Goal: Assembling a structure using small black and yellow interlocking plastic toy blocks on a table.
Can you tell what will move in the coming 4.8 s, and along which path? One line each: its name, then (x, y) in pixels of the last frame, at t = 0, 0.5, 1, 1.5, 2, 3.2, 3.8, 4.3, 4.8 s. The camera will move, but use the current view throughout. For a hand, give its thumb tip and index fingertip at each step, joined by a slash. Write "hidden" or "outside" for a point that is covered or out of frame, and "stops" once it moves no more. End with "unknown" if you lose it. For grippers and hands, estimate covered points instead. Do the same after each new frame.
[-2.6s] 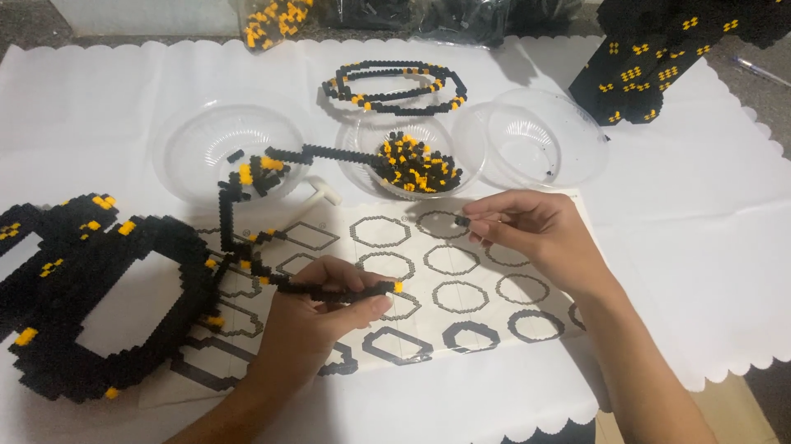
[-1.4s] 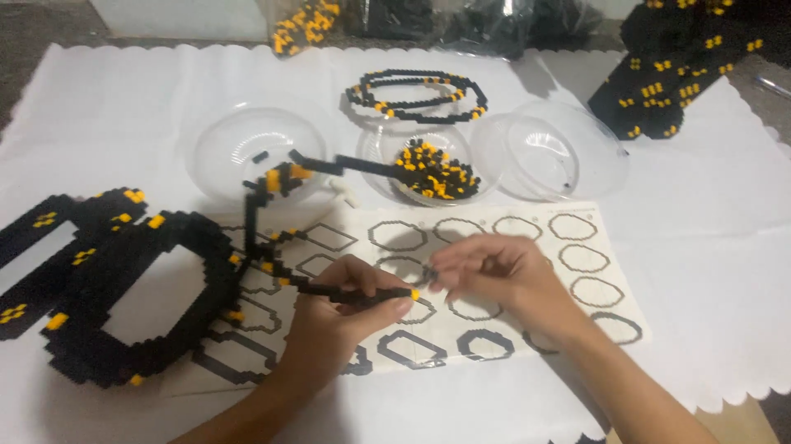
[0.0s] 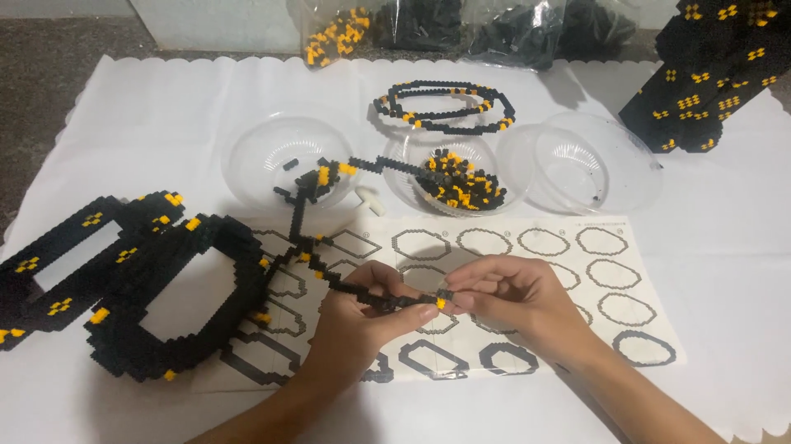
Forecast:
C-shaped black and yellow block strip: (297, 224) (296, 224) (297, 225) (302, 228) (298, 231) (331, 277) stops
small white plastic mallet: (350, 217) (350, 217) (350, 217) (350, 217) (350, 217) (350, 217) (350, 217) (345, 214) (430, 333)
left hand: (431, 309)/(401, 300) (429, 308)/(400, 300) (428, 309)/(398, 298) (428, 311)/(427, 312) (429, 311)/(411, 315) (340, 239)/(349, 230) (322, 248)/(314, 238) (313, 249)/(311, 228) (394, 393)/(400, 337)
right hand: (460, 304)/(449, 286) (457, 304)/(447, 286) (456, 304)/(445, 289) (443, 317)/(441, 290) (447, 314)/(442, 288) (461, 322)/(455, 311) (450, 325)/(445, 313) (444, 322)/(442, 300) (456, 322)/(441, 274)

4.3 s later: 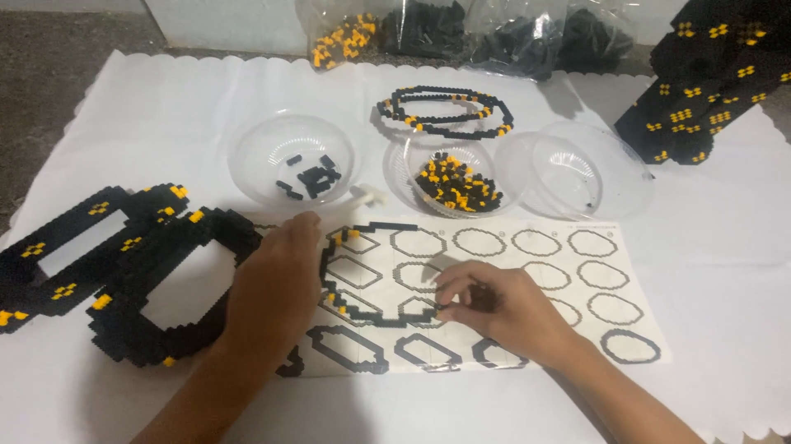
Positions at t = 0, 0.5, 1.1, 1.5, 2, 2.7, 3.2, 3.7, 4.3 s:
small white plastic mallet: (346, 210) (428, 327) (440, 334) (441, 332) (443, 328) (439, 326) (419, 337) (416, 276) (426, 210)
left hand: (314, 243)/(313, 222) (388, 385)/(395, 330) (382, 390)/(402, 331) (376, 402)/(406, 332) (371, 390)/(405, 323) (380, 381)/(404, 327) (348, 395)/(389, 343) (352, 333)/(392, 279) (361, 251)/(378, 224)
right hand: (439, 317)/(437, 296) (450, 317)/(437, 271) (469, 311)/(442, 263) (566, 203)/(549, 204) (559, 205)/(545, 214) (554, 206)/(542, 215) (551, 207)/(539, 219) (537, 213)/(527, 222) (517, 207)/(515, 199)

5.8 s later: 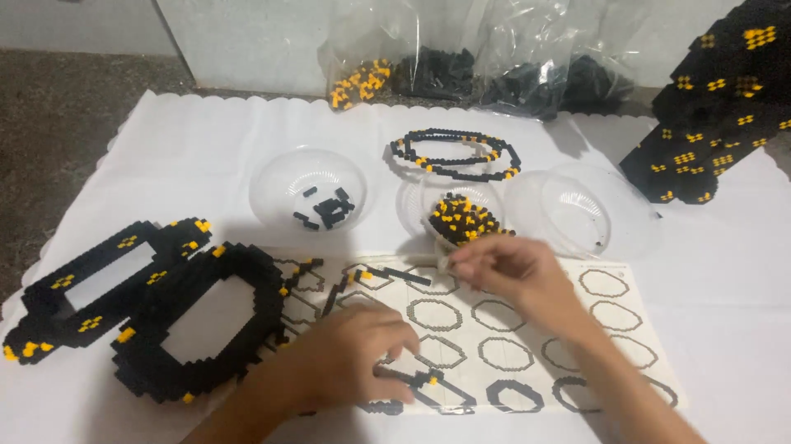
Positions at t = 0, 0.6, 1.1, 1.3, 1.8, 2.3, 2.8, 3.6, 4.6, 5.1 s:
C-shaped black and yellow block strip: (330, 303) (334, 281) (301, 272) (303, 244) (331, 229) (306, 253) (273, 252) (279, 251) (284, 251) (286, 247)
small black block: hidden hidden hidden hidden hidden hidden (478, 277) (446, 291) (443, 297) (443, 299)
left hand: (410, 400)/(405, 358) (429, 364)/(440, 342) (418, 309)/(430, 300) (431, 318)/(438, 309) (473, 367)/(480, 353) (447, 332)/(447, 308) (438, 322)/(435, 322) (437, 325)/(431, 326) (435, 317)/(417, 318) (437, 318)/(426, 325)
right hand: (463, 274)/(452, 262) (452, 287)/(445, 276) (454, 304)/(441, 307) (456, 322)/(449, 328) (473, 304)/(467, 304) (463, 321)/(459, 319) (492, 279)/(482, 273) (456, 301)/(443, 289) stops

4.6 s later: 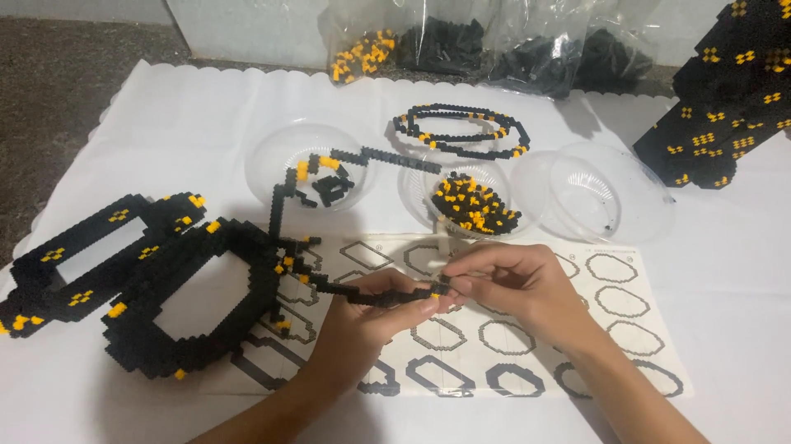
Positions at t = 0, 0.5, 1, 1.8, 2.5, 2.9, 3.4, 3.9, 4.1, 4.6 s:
C-shaped black and yellow block strip: (276, 228) (278, 224) (281, 223) (282, 228) (317, 283) (326, 324) (321, 315) (348, 267) stops
small white plastic mallet: (440, 231) (440, 231) (440, 231) (440, 231) (440, 231) (388, 234) (382, 193) (428, 267) (427, 282) (426, 288)
left hand: (434, 301)/(415, 301) (436, 301)/(425, 308) (435, 300)/(419, 307) (440, 304)/(427, 313) (388, 265)/(393, 233) (368, 248)/(371, 234) (346, 226)/(369, 209) (402, 277)/(414, 266) (399, 289)/(414, 276) (400, 290)/(412, 285)
right hand: (459, 286)/(445, 273) (458, 287)/(445, 277) (458, 289)/(444, 275) (454, 299)/(446, 271) (475, 340)/(463, 323) (480, 359)/(467, 340) (468, 337)/(457, 324) (447, 314)/(436, 289) (452, 306)/(422, 267) (473, 304)/(443, 272)

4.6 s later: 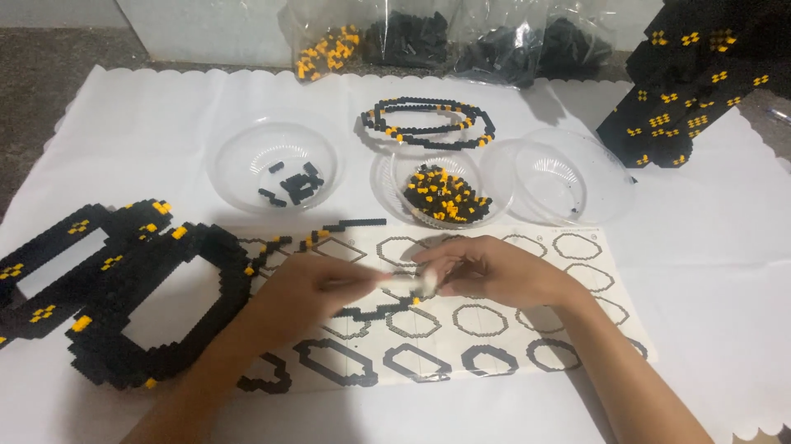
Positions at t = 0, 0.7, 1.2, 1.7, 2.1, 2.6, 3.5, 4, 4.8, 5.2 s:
C-shaped black and yellow block strip: (319, 264) (317, 262) (317, 262) (317, 262) (317, 262) (317, 262) (287, 271) (281, 289) (296, 290) (305, 292)
small white plastic mallet: (395, 279) (403, 300) (405, 286) (401, 289) (395, 282) (390, 281) (274, 174) (247, 164) (307, 223) (325, 225)
left hand: (369, 283)/(381, 277) (376, 297)/(393, 281) (374, 286)/(394, 277) (364, 293)/(378, 277) (357, 287)/(374, 270) (362, 283)/(376, 271) (270, 191)/(278, 185) (245, 183)/(258, 174) (306, 224)/(308, 216) (308, 260)/(319, 224)
right hand: (442, 291)/(412, 263) (450, 278)/(414, 272) (451, 277)/(414, 269) (453, 278)/(415, 269) (452, 279)/(416, 271) (450, 279)/(414, 266) (409, 314)/(394, 275) (425, 304)/(401, 260) (426, 319)/(406, 295) (456, 207)/(442, 201)

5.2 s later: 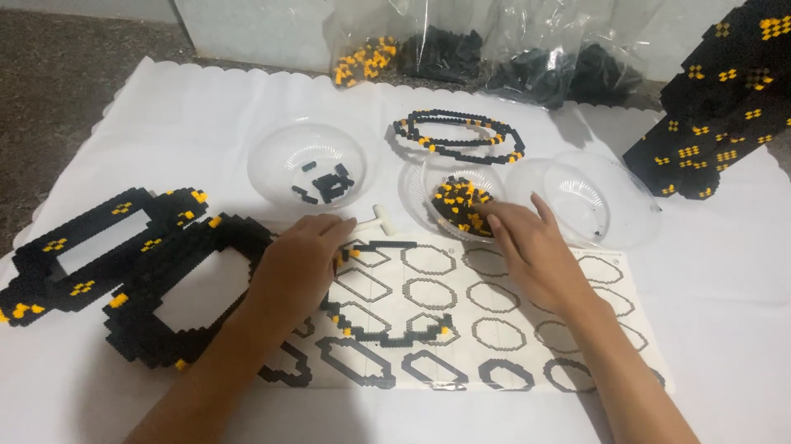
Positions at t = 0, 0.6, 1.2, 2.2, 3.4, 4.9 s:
C-shaped black and yellow block strip: (331, 290) (331, 290) (331, 290) (331, 290) (355, 290) (299, 242)
left hand: (336, 259)/(350, 225) (365, 255)/(366, 233) (365, 256)/(368, 233) (373, 266)/(379, 243) (450, 350)/(469, 325) (424, 304)/(437, 272)
right hand: (487, 219)/(473, 212) (495, 217)/(483, 217) (493, 216)/(480, 208) (493, 224)/(476, 218) (562, 193)/(548, 201) (444, 293)/(440, 288)

